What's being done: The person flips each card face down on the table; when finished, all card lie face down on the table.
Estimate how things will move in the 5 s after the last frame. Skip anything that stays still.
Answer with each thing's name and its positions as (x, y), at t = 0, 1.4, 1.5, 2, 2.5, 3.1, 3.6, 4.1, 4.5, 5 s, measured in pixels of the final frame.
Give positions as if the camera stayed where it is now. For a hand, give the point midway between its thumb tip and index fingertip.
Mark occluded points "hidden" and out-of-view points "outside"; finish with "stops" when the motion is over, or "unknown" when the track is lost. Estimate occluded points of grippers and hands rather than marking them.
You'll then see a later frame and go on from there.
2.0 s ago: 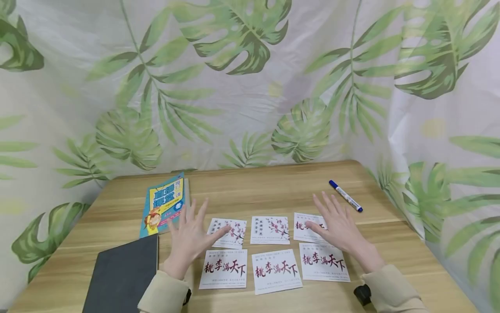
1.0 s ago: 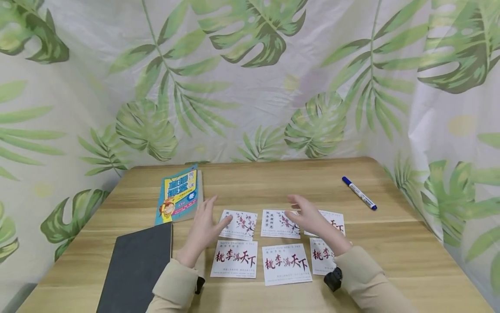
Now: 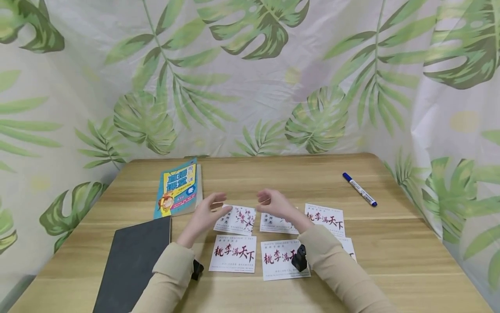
white card with plum blossom print: (235, 220) (233, 221) (233, 221) (234, 220) (234, 212) (238, 206) (235, 209) (233, 212) (232, 216) (232, 219)
left hand: (221, 200) (221, 210) (221, 210) (222, 216) (225, 208) (227, 191) (220, 195) (214, 202) (212, 207) (217, 215)
right hand: (247, 202) (239, 214) (239, 215) (240, 211) (239, 194) (231, 191) (226, 202) (236, 204) (237, 208) (236, 211)

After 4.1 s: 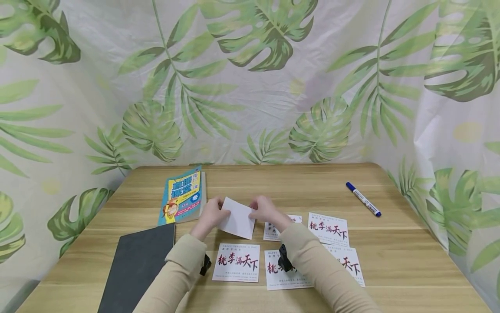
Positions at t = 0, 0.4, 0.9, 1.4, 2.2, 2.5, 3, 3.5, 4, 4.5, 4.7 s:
left hand: (219, 208) (216, 214) (221, 222) (227, 208) (249, 188) (258, 189) (265, 198) (270, 211) (271, 221) stops
right hand: (240, 211) (241, 215) (240, 217) (238, 208) (272, 196) (281, 199) (287, 206) (285, 212) (285, 219) stops

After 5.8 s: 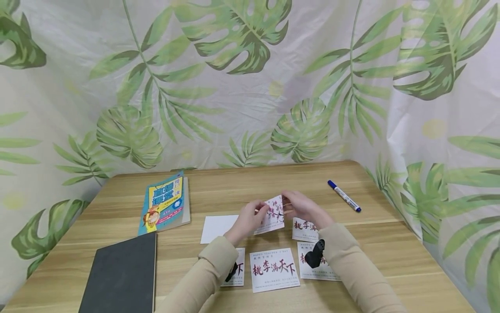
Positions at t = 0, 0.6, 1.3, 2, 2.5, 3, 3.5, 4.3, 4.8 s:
white card with plum blossom print: (268, 216) (268, 219) (264, 224) (266, 224) (270, 228) stops
left hand: (259, 207) (256, 200) (246, 210) (247, 214) (248, 221) (252, 218) (264, 193) (286, 199) (299, 213)
right hand: (269, 197) (259, 205) (266, 217) (270, 215) (269, 219) (269, 214) (279, 199) (314, 204) (320, 210)

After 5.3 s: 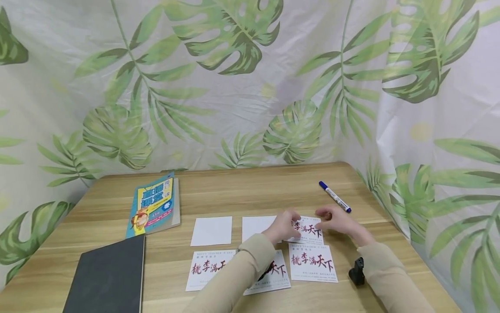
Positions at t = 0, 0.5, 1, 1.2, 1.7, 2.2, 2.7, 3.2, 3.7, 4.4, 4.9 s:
white card with red calligraphy: (304, 230) (305, 229) (305, 227) (307, 222) (313, 213) (312, 214) (313, 215) (309, 218) (310, 224) stops
left hand: (290, 226) (290, 229) (290, 228) (290, 224) (300, 206) (296, 200) (296, 203) (285, 215) (282, 218) (294, 199) (292, 208)
right hand: (305, 218) (303, 223) (305, 215) (305, 206) (303, 194) (299, 195) (294, 201) (298, 213) (302, 222) (303, 208) (316, 219)

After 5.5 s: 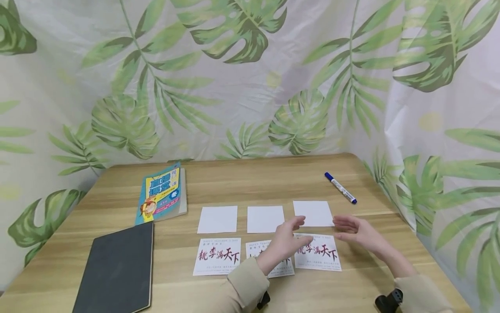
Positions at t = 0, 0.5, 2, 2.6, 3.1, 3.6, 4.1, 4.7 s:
white card with red calligraphy: (316, 252) (316, 252) (322, 245) (329, 237) (325, 238) (320, 243) (322, 253) (322, 255)
left hand: (299, 226) (297, 252) (311, 240) (311, 223) (307, 220) (296, 228) (293, 235) (298, 240)
right hand: (324, 225) (318, 238) (321, 223) (316, 213) (309, 225) (310, 231) (317, 239) (317, 239)

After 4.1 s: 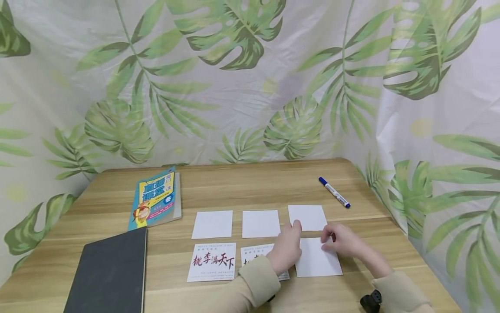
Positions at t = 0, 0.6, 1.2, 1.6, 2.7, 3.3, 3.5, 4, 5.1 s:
white card with red calligraphy: (265, 263) (265, 263) (265, 263) (265, 263) (265, 264) (263, 265) (262, 264) (264, 252) (256, 251)
left hand: (288, 238) (293, 244) (260, 215) (242, 217) (246, 254) (246, 259) (248, 256) (252, 241) (243, 226)
right hand: (312, 243) (312, 243) (294, 223) (278, 224) (266, 245) (266, 253) (264, 250) (263, 226) (250, 236)

